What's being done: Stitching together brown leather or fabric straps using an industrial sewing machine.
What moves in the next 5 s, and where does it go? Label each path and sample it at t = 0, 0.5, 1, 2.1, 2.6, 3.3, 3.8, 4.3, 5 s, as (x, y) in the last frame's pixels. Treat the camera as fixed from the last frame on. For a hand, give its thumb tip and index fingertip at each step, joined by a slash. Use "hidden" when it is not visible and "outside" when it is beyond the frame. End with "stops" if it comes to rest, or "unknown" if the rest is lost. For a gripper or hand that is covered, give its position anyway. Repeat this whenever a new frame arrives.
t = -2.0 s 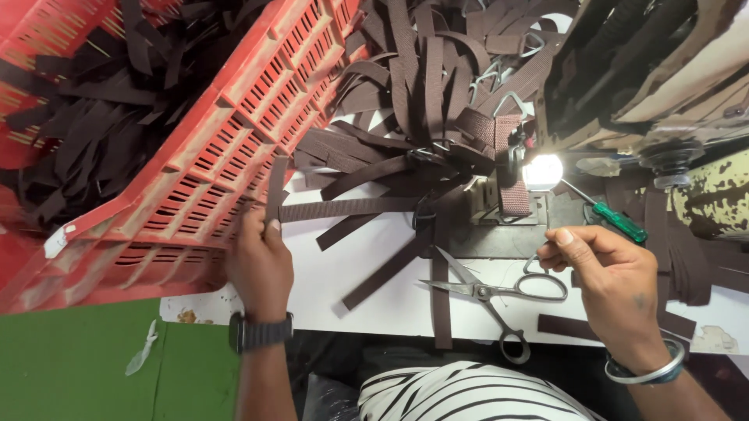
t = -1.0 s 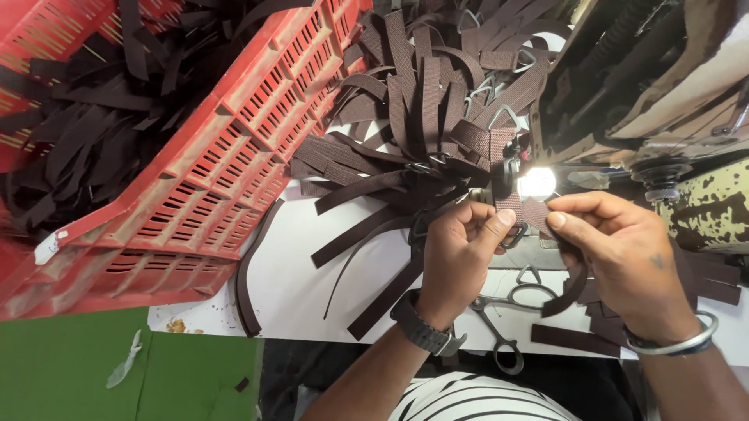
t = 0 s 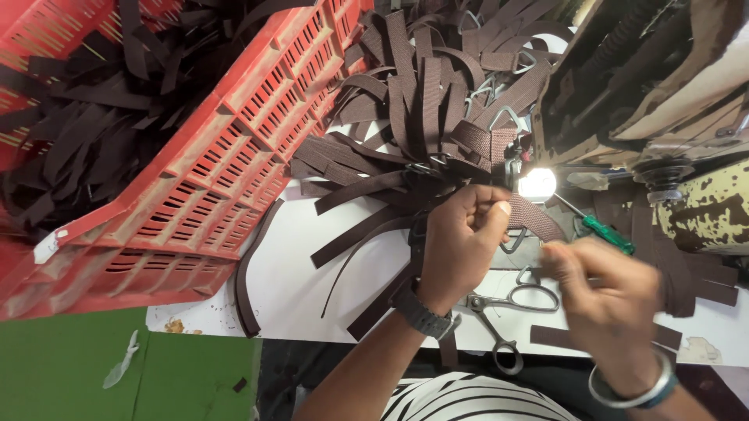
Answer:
long brown webbing strap: (568, 243) (559, 240) (572, 223) (568, 213) (574, 176) (573, 173) (446, 169) (449, 148) hidden
short brown webbing piece: (506, 208) (503, 200) (507, 182) (506, 182) (510, 181) (509, 179) (507, 210) (510, 195) (482, 155)
triangular metal ring: (513, 240) (503, 232) (511, 203) (511, 202) hidden hidden hidden hidden hidden
green-handled screwdriver: (600, 230) (600, 230) (600, 230) (600, 230) (600, 230) (600, 230) (600, 230) (600, 230) (578, 221)
left hand: (504, 213)/(510, 204) (493, 200)/(494, 186) (496, 174)/(499, 161) (492, 177)/(519, 147) (497, 197)/(499, 165) (484, 185)/(491, 154) (509, 263)/(490, 208) (518, 237)/(501, 190) (446, 195)/(452, 185)
right hand: (544, 246)/(538, 260) (504, 239)/(489, 252) (508, 209)/(492, 218) (508, 209)/(503, 219) (536, 199)/(542, 187) (539, 193)/(547, 187) (524, 230)/(512, 227) (517, 211)/(507, 221) (572, 264)/(562, 235)

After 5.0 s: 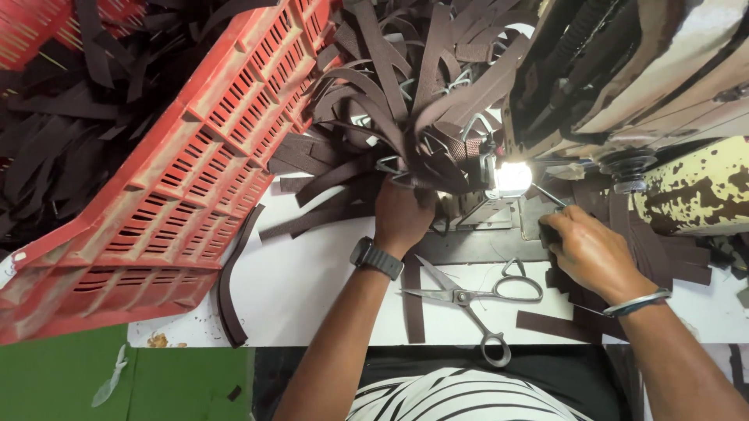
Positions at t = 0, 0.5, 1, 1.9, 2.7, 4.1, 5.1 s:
short brown webbing piece: hidden (529, 244) (494, 252) (492, 253) (490, 257) (511, 255) (504, 263)
triangular metal ring: hidden hidden (568, 219) (568, 219) (526, 235) (493, 255) hidden
green-handled screwdriver: (562, 207) (596, 199) (583, 196) (579, 209) (593, 202) stops
left hand: (429, 189)/(435, 178) (512, 275)/(513, 237) (485, 261)/(489, 263) (485, 260)/(494, 237) (483, 260)/(496, 235) (494, 271)/(495, 239) (497, 250)/(507, 236)
right hand: (559, 250)/(548, 222) (561, 234)/(558, 218) (595, 190)/(595, 183) (591, 202)/(591, 202) (553, 235)/(541, 228) (542, 248)/(537, 239) (513, 260)/(515, 259)

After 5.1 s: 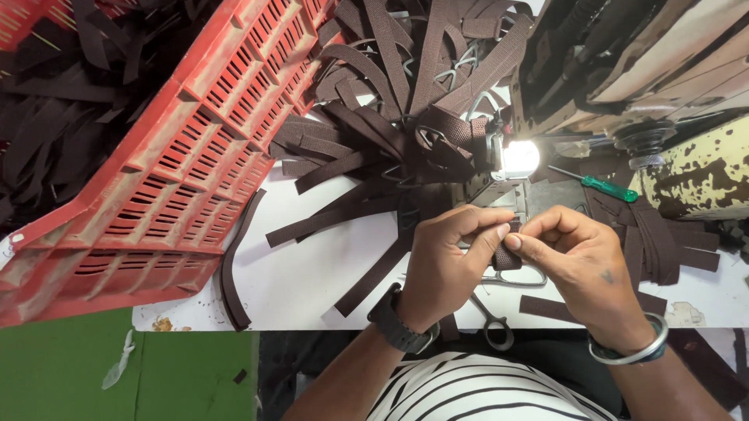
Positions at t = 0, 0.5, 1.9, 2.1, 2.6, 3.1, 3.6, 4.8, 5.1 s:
long brown webbing strap: (228, 263) (228, 263) (228, 263) (228, 263) (228, 263) (229, 265) (236, 224) (568, 211) (564, 214)
short brown webbing piece: (508, 248) (506, 235) (492, 190) (491, 188) stops
triangular metal ring: hidden hidden hidden hidden (515, 257) (510, 249) (510, 250) (491, 215) (490, 215)
left hand: (501, 234)/(512, 219) (501, 221)/(504, 209) (476, 177)/(473, 151) (476, 174)/(473, 145) (427, 166)/(430, 149) (264, 226)/(260, 215) (248, 206)/(244, 202) (486, 194)/(486, 202) (487, 192)/(484, 201)
right hand: (517, 246)/(519, 244) (520, 240)/(515, 229) (500, 208)/(494, 219) (499, 204)/(492, 216) (501, 200)/(492, 201) (529, 215)/(520, 214) (533, 226)/(525, 222) (544, 184)/(537, 174) (539, 187)/(529, 177)

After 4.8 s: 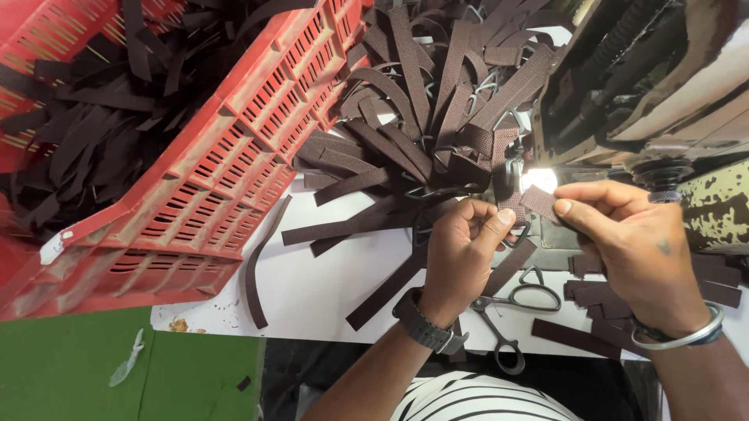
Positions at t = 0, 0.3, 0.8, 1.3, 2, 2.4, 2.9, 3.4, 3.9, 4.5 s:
long brown webbing strap: (591, 240) (588, 243) (582, 247) (575, 244) (582, 247) (583, 237) (584, 233) (584, 231) (582, 222) (579, 170)
short brown webbing piece: (511, 210) (511, 207) (515, 209) (509, 208) (509, 194) (510, 183) (510, 181) (510, 179) stops
triangular metal ring: (513, 239) (512, 239) (512, 239) (510, 239) (507, 216) (512, 202) (512, 197) (511, 197) hidden hidden
left hand: (507, 218)/(507, 225) (508, 216)/(506, 224) (508, 212)/(503, 230) (503, 214)/(511, 208) (497, 193)/(501, 173) (498, 173)/(498, 160) (499, 164)/(498, 153) (499, 167)/(500, 155) (496, 173)/(522, 146) (499, 196)/(503, 164)
right hand: (566, 211)/(558, 200) (560, 213)/(549, 203) (547, 212)/(538, 202) (554, 235)/(559, 243) (509, 224)/(487, 228) (506, 205)/(489, 215) (506, 201)/(490, 212) (507, 201)/(490, 210) (514, 202)/(501, 213) (540, 194)/(543, 177)

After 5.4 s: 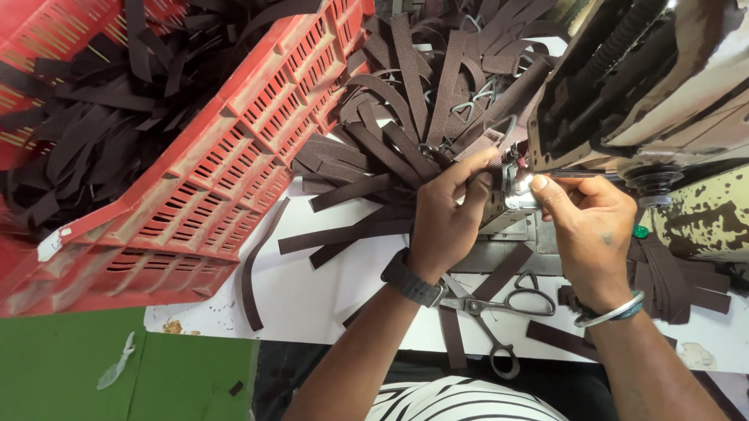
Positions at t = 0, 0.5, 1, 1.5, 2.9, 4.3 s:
long brown webbing strap: (573, 174) (414, 151) (421, 132) (415, 143) stops
short brown webbing piece: (511, 181) (502, 211) (511, 193) hidden hidden hidden
left hand: (487, 181)/(493, 152) (507, 260)/(493, 206) (509, 227)/(499, 179) (442, 236)/(441, 221) (454, 254)/(460, 248) (515, 274)/(518, 273)
right hand: (539, 184)/(543, 181) (517, 225)/(504, 239) (519, 213)/(506, 222) (716, 123)/(711, 157) (659, 164)/(675, 190) (543, 261)/(525, 255)

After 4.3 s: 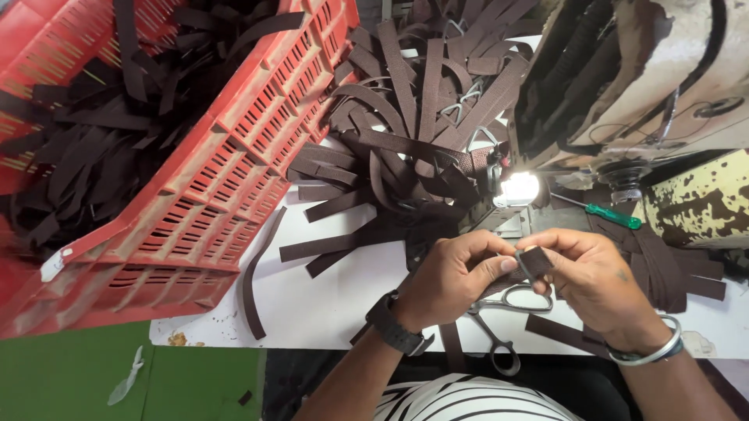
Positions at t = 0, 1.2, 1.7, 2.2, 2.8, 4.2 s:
short brown webbing piece: (532, 263) (502, 252) (499, 247) (492, 219) (486, 210) (480, 210)
triangular metal ring: (516, 256) (503, 277) (499, 271) (500, 255) (490, 242) hidden
left hand: (511, 265)/(514, 264) (486, 241)/(492, 212) (492, 239)/(499, 225) (478, 206)/(470, 183) (474, 196)/(470, 172) (306, 236)/(310, 220)
right hand: (540, 254)/(522, 249) (517, 254)/(512, 254) (514, 249)/(513, 243) (505, 224)/(496, 239) (496, 211)/(486, 226) (516, 262)/(501, 256)

